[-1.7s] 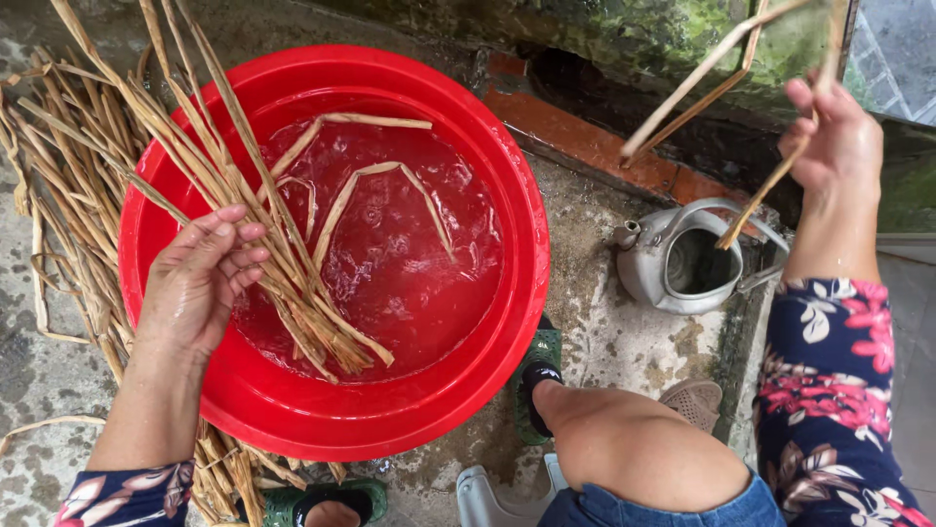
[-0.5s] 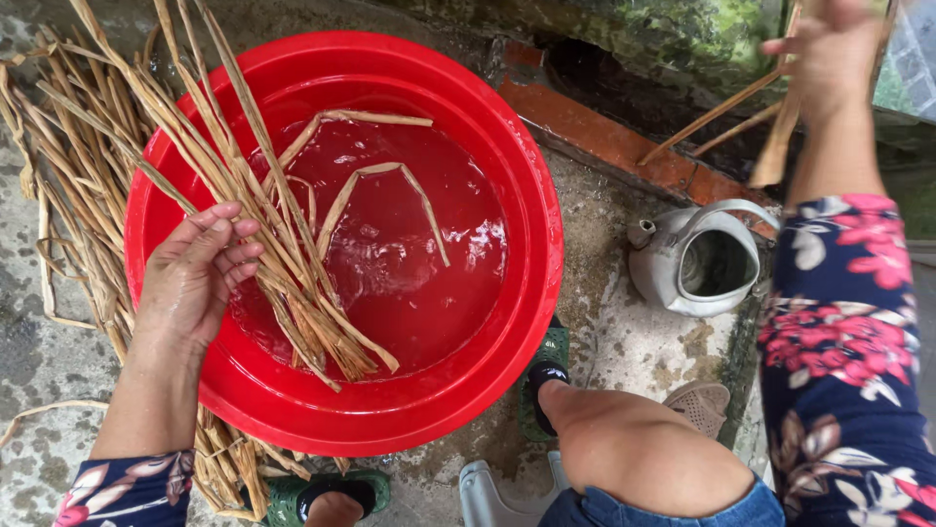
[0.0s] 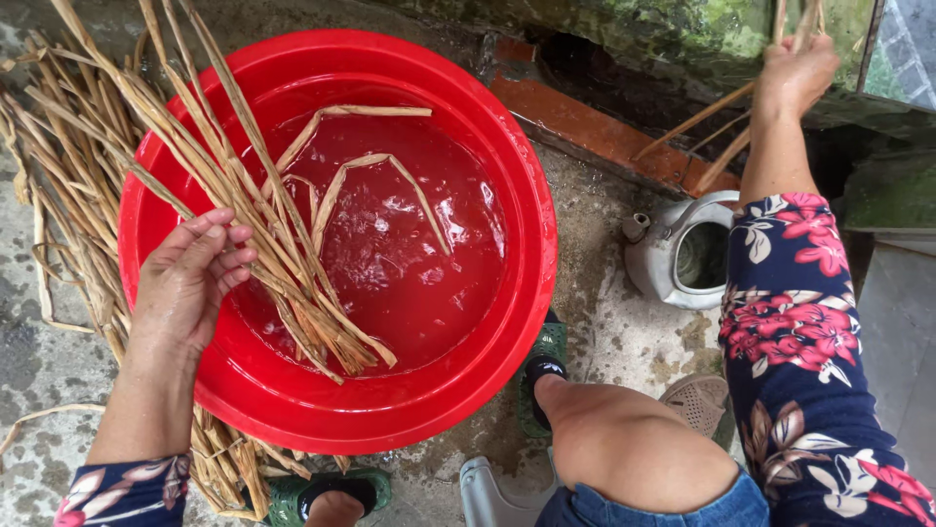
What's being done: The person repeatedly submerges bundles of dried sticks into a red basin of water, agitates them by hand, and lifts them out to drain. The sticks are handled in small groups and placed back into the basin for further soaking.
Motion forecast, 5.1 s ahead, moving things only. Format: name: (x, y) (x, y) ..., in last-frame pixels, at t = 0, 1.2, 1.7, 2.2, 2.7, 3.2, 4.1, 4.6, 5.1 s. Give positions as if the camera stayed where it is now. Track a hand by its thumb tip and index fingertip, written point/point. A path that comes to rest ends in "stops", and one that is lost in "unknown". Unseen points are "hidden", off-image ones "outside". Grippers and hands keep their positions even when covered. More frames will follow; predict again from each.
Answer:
small bunch of folded dried stalks: (782, 73) (457, 226) (459, 207) outside (291, 176) (529, 51) (486, 133) (457, 111) (423, 128)
large bundle of long dried stalks: (249, 205) (249, 205) (249, 205) (249, 205) (249, 205) (305, 219) (348, 216) stops
left hand: (220, 227)/(232, 213) (437, 298)/(429, 294) (395, 287)/(382, 269) outside (262, 169)/(284, 123) (344, 216)/(281, 196) (319, 180)/(326, 181) (346, 137)/(355, 147) (284, 192)/(285, 178)
right hand: (779, 37)/(789, 32) (455, 249)/(455, 230) (476, 138)/(461, 142) (497, 49)/(488, 81) (292, 231)/(273, 190) (511, 108)/(509, 109) (478, 183)/(464, 184) (433, 169)/(413, 154) (438, 176)/(433, 180)

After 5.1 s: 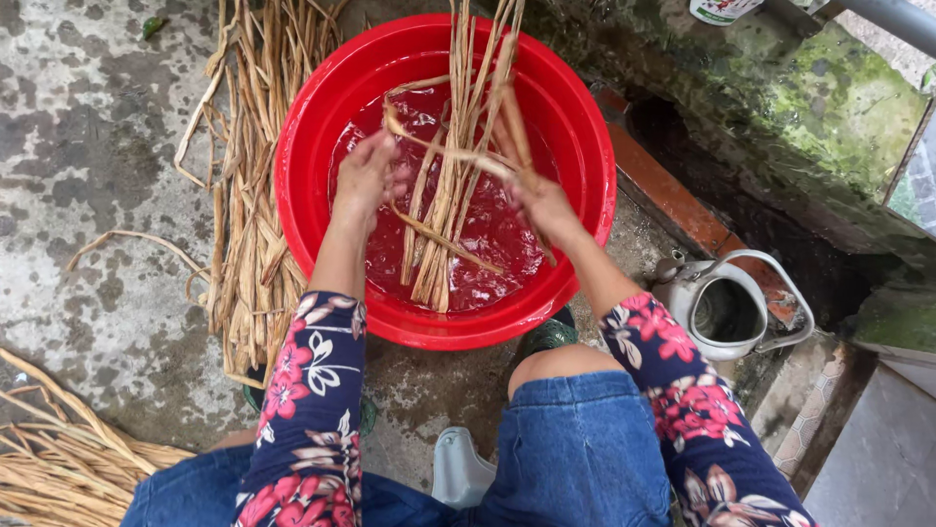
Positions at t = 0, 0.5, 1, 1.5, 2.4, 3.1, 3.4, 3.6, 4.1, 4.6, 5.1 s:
small bunch of folded dried stalks: (512, 146) (497, 198) (534, 142) (473, 155) (440, 153) (491, 205) (479, 252) (475, 246) (492, 160) (760, 186) (774, 135)
left hand: (392, 146)/(395, 139) (462, 237)/(466, 236) (511, 198)/(510, 191) (478, 150)/(470, 156) (305, 166)/(299, 171) (424, 242)/(421, 242) (445, 271)/(442, 266) (438, 281)/(432, 276) (480, 175)/(469, 179) (500, 243)/(500, 201) (392, 210)/(387, 176)
right hand: (509, 188)/(502, 191) (504, 258)/(504, 263) (515, 156)/(504, 163) (453, 188)/(447, 191) (662, 135)/(660, 138) (515, 188)/(517, 193) (490, 255)/(501, 259) (490, 248)/(505, 257) (528, 168)/(492, 183) (802, 181)/(758, 162) unknown

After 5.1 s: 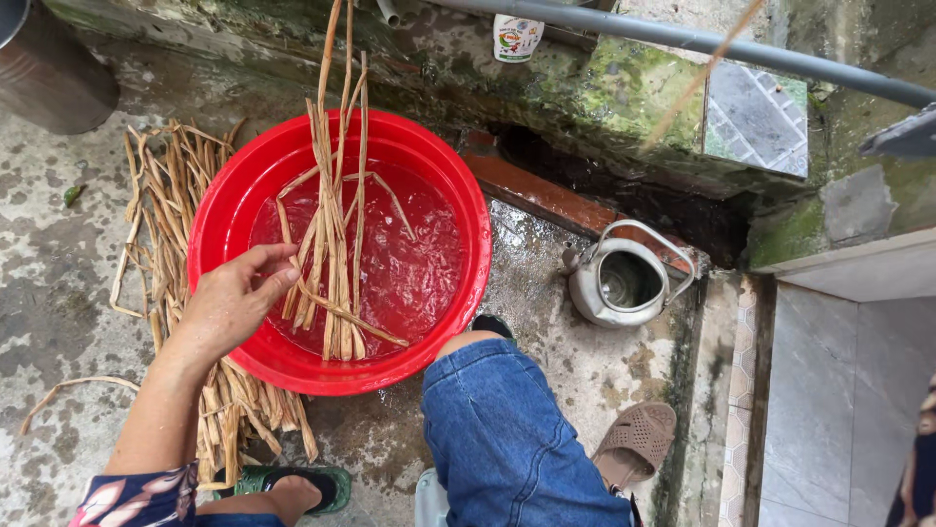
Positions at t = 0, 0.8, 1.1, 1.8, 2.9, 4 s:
small bunch of folded dried stalks: (579, 126) (598, 87) (617, 100) (585, 125) stops
large bundle of long dried stalks: (332, 212) (332, 212) (332, 212) (332, 212) (365, 212) (311, 218)
left hand: (297, 274)/(289, 249) (318, 296)/(314, 269) (302, 308)/(299, 283) (335, 281)/(318, 286) (326, 284)/(337, 285) (395, 294)/(416, 296)

